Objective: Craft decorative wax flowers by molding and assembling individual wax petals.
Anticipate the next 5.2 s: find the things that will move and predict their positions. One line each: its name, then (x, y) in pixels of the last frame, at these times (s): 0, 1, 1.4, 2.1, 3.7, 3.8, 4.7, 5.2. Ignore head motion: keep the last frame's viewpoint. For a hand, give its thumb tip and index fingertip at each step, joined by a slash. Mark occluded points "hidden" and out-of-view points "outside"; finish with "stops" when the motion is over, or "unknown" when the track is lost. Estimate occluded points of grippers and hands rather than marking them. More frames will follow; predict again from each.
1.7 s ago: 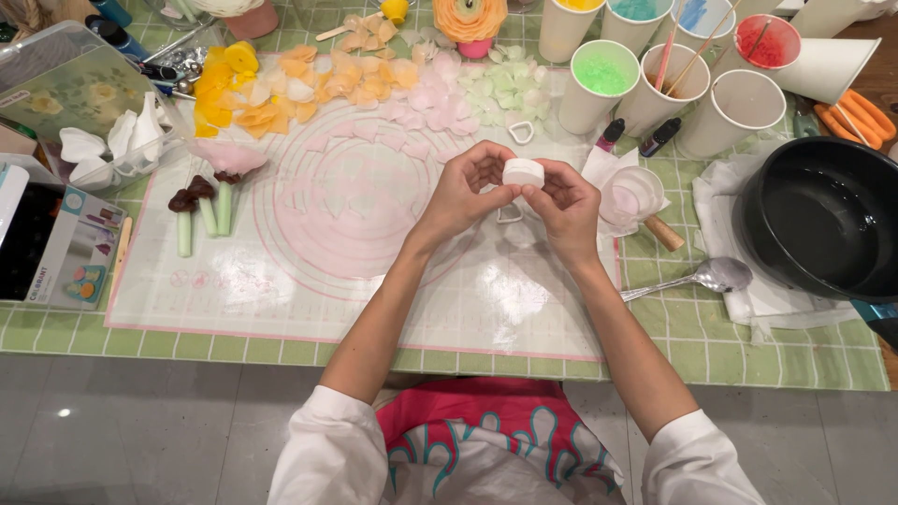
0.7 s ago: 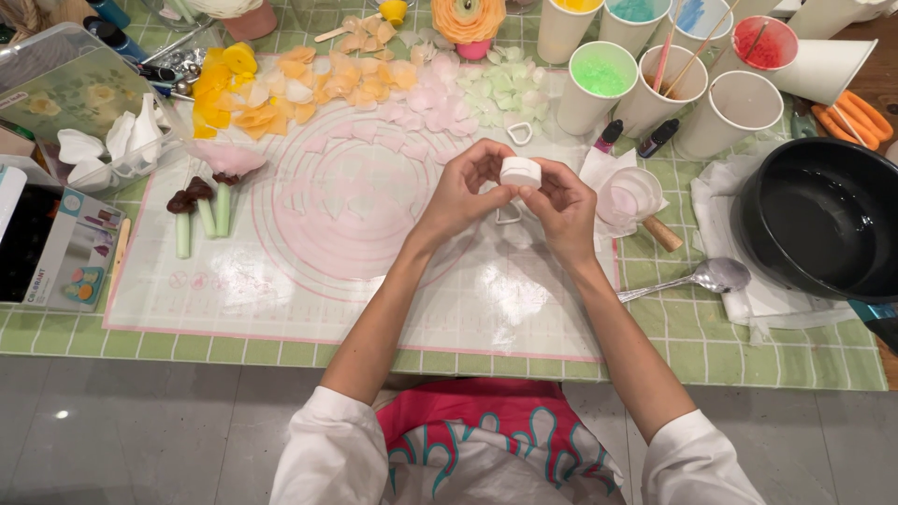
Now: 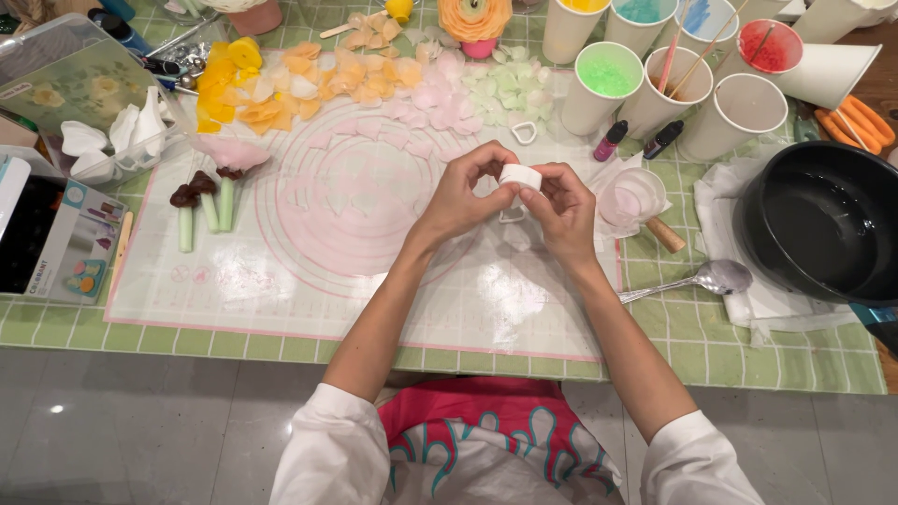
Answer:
white petal mold half: (519, 182) (524, 172) (524, 176) (525, 173) (524, 179) (525, 178) (523, 166) (520, 249)
white petal mold half: (522, 170) (524, 155) (526, 159) (526, 159) (525, 165) (526, 164) (537, 163) (561, 158)
left hand: (516, 189)/(517, 173) (511, 182)/(517, 150) (513, 187)/(517, 157) (515, 182)/(520, 156) (521, 180)/(523, 165) (521, 180)/(523, 165) (521, 175)/(522, 149) (525, 254)/(523, 229)
right hand: (525, 189)/(529, 173) (527, 187)/(534, 157) (529, 188)/(534, 163) (535, 181)/(536, 163) (533, 182)/(535, 174) (533, 182)/(535, 173) (537, 176)/(533, 145) (588, 159)/(565, 130)

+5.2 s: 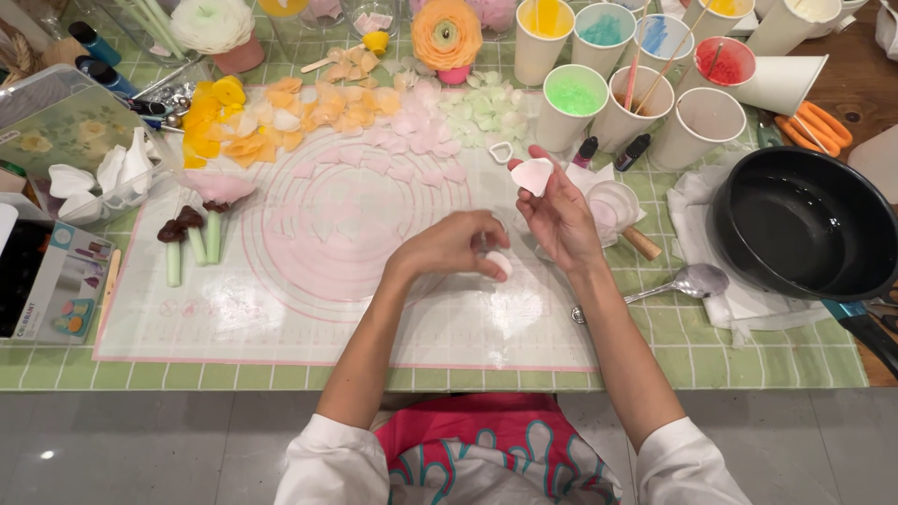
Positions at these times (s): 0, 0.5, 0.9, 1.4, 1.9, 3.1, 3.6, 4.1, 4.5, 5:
white petal mold half: (532, 175) (517, 181) (517, 192) (516, 192) (504, 196) (489, 200) (487, 201) (496, 189) stops
thin pink wax petal: (530, 178) (515, 183) (512, 193) (510, 192) (501, 197) (486, 199) (485, 200) (493, 190) stops
left hand: (502, 268)/(500, 244) (499, 201)/(500, 183) (498, 197)/(506, 172) (493, 198)/(509, 174) (488, 186)/(489, 183) (478, 180)/(481, 186) (479, 178)/(484, 185) (490, 187)/(484, 180) (499, 203)/(498, 193) (497, 201)/(492, 196)
right hand: (556, 175)/(534, 149) (530, 196)/(510, 166) (536, 202)/(511, 183) (530, 202)/(509, 180) (521, 199)/(503, 179) (508, 209)/(492, 180) (503, 212)/(496, 177) (510, 199)/(504, 172) stops

